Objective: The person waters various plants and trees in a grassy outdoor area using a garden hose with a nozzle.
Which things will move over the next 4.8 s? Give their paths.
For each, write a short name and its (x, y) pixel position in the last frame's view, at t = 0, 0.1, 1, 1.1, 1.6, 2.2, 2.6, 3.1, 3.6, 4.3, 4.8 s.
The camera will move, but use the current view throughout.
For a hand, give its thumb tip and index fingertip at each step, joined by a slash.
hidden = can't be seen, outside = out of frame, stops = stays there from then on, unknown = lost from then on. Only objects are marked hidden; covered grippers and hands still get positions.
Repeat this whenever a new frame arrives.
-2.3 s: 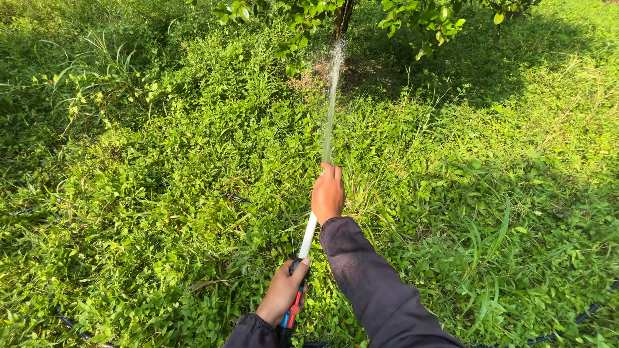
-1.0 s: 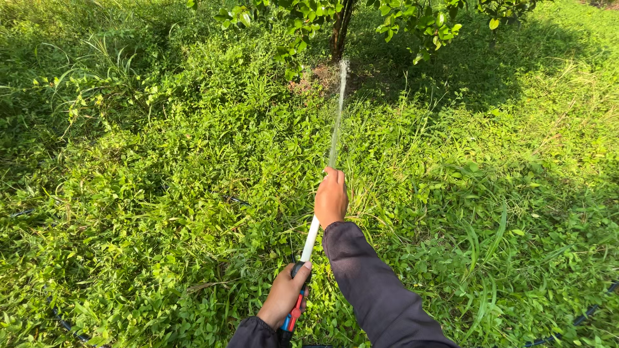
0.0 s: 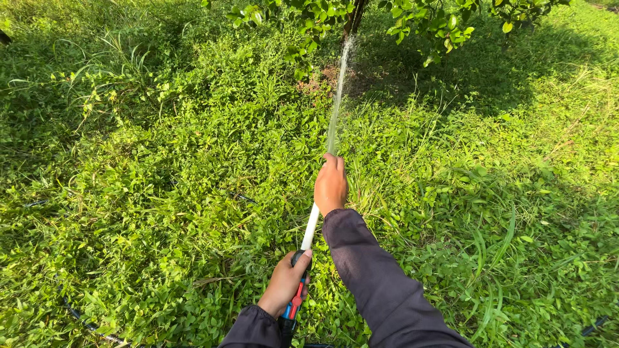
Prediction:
garden hose with white pipe nozzle: (309, 230) (309, 231) (313, 237) (313, 237) (316, 238) (314, 237) (315, 237) (310, 235) (308, 237) (312, 240) (314, 242)
left hand: (309, 252)/(306, 266) (309, 254)/(305, 267) (311, 259)/(309, 272) (312, 259)/(310, 272) (314, 260)/(311, 274) (313, 260)/(310, 273) (313, 260)/(311, 273) (310, 259)/(307, 270) (307, 260)/(304, 272) (310, 264)/(308, 276) (312, 266)/(308, 279)
right hand: (325, 166)/(326, 155) (324, 167)/(326, 157) (329, 175)/(331, 164) (329, 176)/(332, 166) (331, 176)/(334, 165) (330, 174)/(332, 163) (330, 173)/(332, 163) (324, 169)/(326, 158) (322, 172)/(324, 161) (327, 175)/(328, 165) (330, 177)/(332, 168)

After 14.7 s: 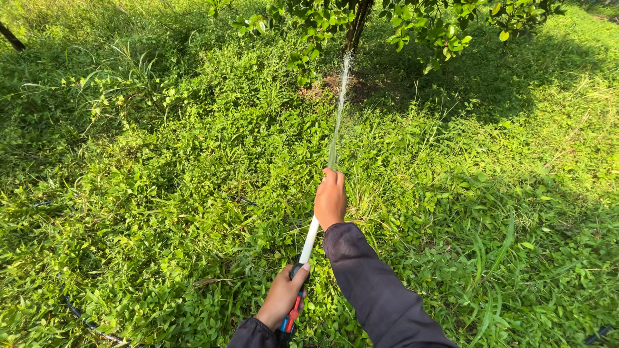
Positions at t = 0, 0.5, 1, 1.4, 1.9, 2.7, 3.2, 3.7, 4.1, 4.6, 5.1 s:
garden hose with white pipe nozzle: (309, 243) (312, 244) (314, 245) (314, 245) (304, 241) (73, 240) outside outside outside outside outside
left hand: (307, 266)/(304, 279) (309, 268)/(306, 280) (312, 268)/(310, 280) (312, 268)/(310, 279) (302, 264)/(299, 275) (86, 264)/(98, 275) outside outside outside outside outside
right hand: (323, 181)/(326, 171) (327, 182)/(329, 173) (329, 181)/(331, 173) (330, 183)/(332, 174) (320, 180)/(322, 170) (47, 177)/(42, 166) outside outside outside outside outside

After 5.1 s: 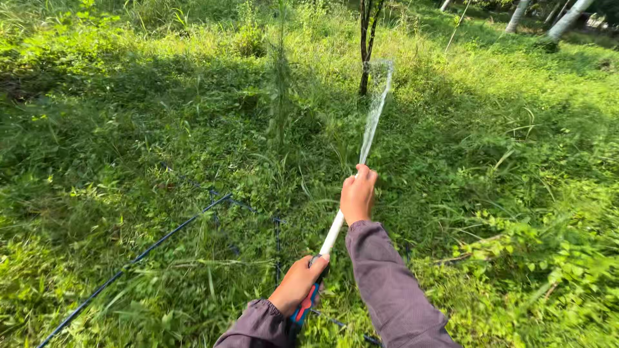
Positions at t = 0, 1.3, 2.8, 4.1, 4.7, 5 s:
garden hose with white pipe nozzle: (332, 236) (140, 81) (121, 25) (130, 5) outside outside
left hand: (327, 255)/(323, 272) (137, 88)/(141, 100) (120, 28)/(121, 35) (129, 6)/(131, 12) outside/(129, 3) (134, 1)/(135, 5)
right hand: (352, 176)/(359, 165) (140, 44)/(143, 38) (121, 5)/(122, 1) outside outside outside

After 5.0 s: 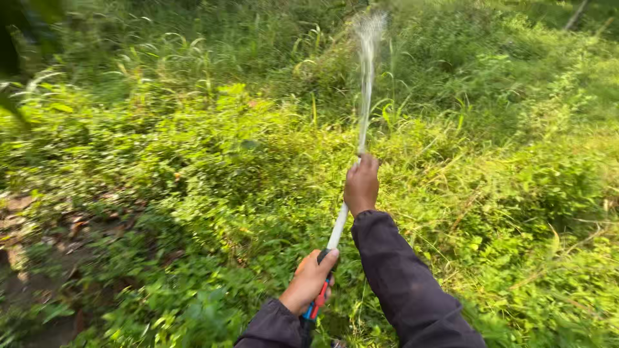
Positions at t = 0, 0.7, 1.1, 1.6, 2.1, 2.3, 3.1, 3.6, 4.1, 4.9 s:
garden hose with white pipe nozzle: (338, 229) (349, 114) (330, 89) (326, 76) (322, 55) (328, 50) (308, 43) (298, 42) (296, 36) (283, 33)
left hand: (335, 252)/(330, 265) (348, 122)/(348, 135) (329, 95)/(329, 106) (324, 78)/(324, 88) (321, 56)/(323, 62) (326, 51)/(326, 59) (305, 41)/(305, 50) (295, 40)/(294, 48) (293, 33)/(291, 39) (279, 33)/(277, 39)
right hand: (354, 160)/(360, 149) (359, 73)/(362, 65) (339, 53)/(341, 46) (335, 46)/(336, 40) (328, 31)/(330, 28) (334, 27)/(337, 24) (316, 26)/(317, 24) (306, 29)/(307, 27) (305, 27)/(307, 26) (293, 26)/(295, 25)

